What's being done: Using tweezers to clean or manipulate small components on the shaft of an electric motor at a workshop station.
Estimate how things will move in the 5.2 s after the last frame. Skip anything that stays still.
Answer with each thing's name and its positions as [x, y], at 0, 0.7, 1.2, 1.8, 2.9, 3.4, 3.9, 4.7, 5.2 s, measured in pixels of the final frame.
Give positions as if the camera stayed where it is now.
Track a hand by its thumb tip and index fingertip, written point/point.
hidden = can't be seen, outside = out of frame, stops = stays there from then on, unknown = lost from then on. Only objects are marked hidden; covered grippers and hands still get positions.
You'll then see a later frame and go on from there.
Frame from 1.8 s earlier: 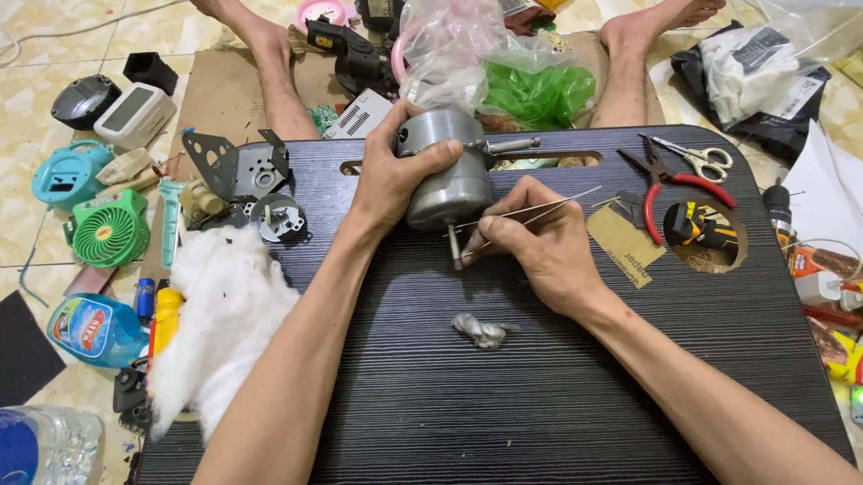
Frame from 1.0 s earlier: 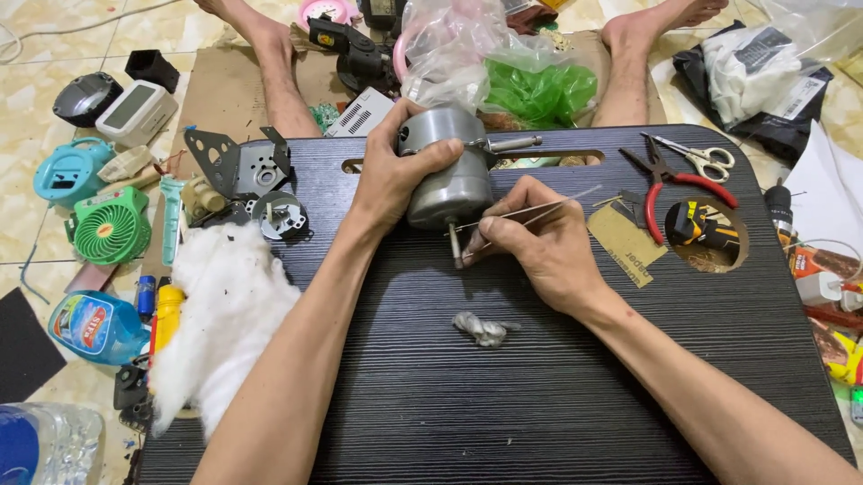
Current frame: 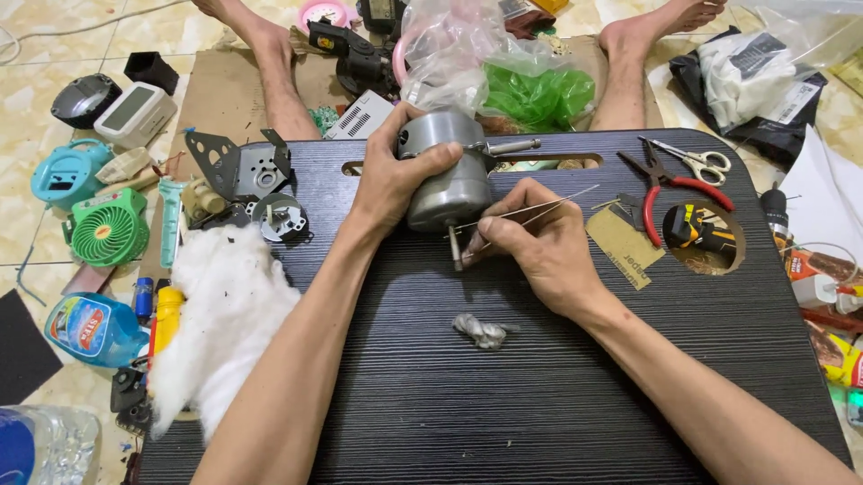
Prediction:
grey metal electric motor: [445, 170] [446, 169] [447, 169] [447, 170] [448, 169] [448, 169] [432, 181] [436, 208] [439, 228]
metal tweezers: [529, 210] [530, 212] [530, 226] [531, 220] [532, 221] [534, 220] [569, 216] [560, 181] [564, 181]
left hand: [476, 153]/[451, 129] [477, 152]/[456, 117] [476, 152]/[454, 127] [477, 152]/[455, 126] [481, 152]/[456, 127] [478, 151]/[453, 129] [446, 152]/[394, 154] [401, 163]/[392, 164] [399, 147]/[397, 147]
right hand: [474, 223]/[479, 221] [473, 221]/[479, 218] [467, 234]/[473, 225] [472, 225]/[479, 223] [478, 225]/[484, 221] [481, 227]/[486, 222] [515, 207]/[529, 203] [509, 170]/[526, 151] [510, 172]/[530, 149]

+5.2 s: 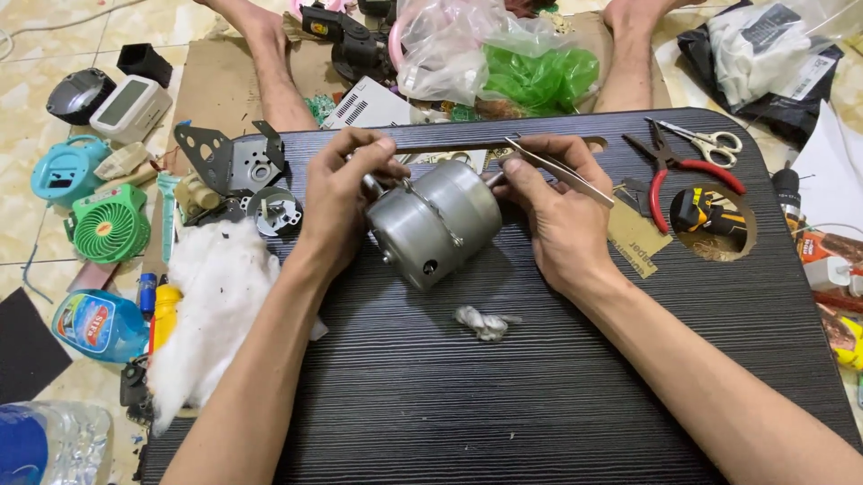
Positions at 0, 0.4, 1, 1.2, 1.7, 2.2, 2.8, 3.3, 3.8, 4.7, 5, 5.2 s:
grey metal electric motor: [433, 222] [434, 234] [430, 248] [437, 251] [434, 245] [428, 248] stops
metal tweezers: [560, 171] [554, 172] [543, 177] [544, 178] [546, 179] [560, 202] [573, 209] [569, 210] [564, 222] [555, 223] [544, 209] [559, 196]
left hand: [390, 140]/[389, 140] [371, 123]/[423, 156] [436, 174]/[449, 178] [449, 179]/[449, 190] [480, 172]/[470, 195] [476, 181]/[477, 187] [484, 189]/[484, 190] [481, 184]/[483, 186] stops
right hand: [505, 163]/[525, 139] [495, 173]/[517, 141] [488, 182]/[508, 146] [488, 181]/[507, 146] [494, 171]/[507, 146] [543, 185]/[514, 166] [535, 197]/[524, 185] [531, 211]/[524, 195] [497, 218]/[522, 213] [496, 220]/[518, 221] [494, 210]/[518, 213] [500, 196]/[527, 201]

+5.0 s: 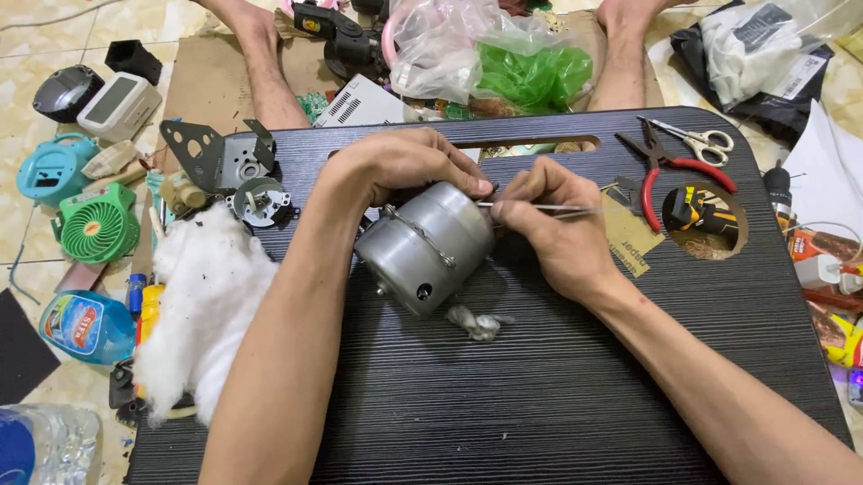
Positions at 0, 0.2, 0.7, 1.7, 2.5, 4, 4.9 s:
metal tweezers: [542, 207] [557, 194] [568, 199] [557, 203] [545, 233] [529, 230] [528, 231]
right hand: [492, 208]/[516, 211] [498, 194]/[525, 199] [510, 198]/[519, 185] [536, 232]/[509, 173] [502, 199]/[502, 213] [491, 201]/[489, 211] [489, 200]/[492, 213]

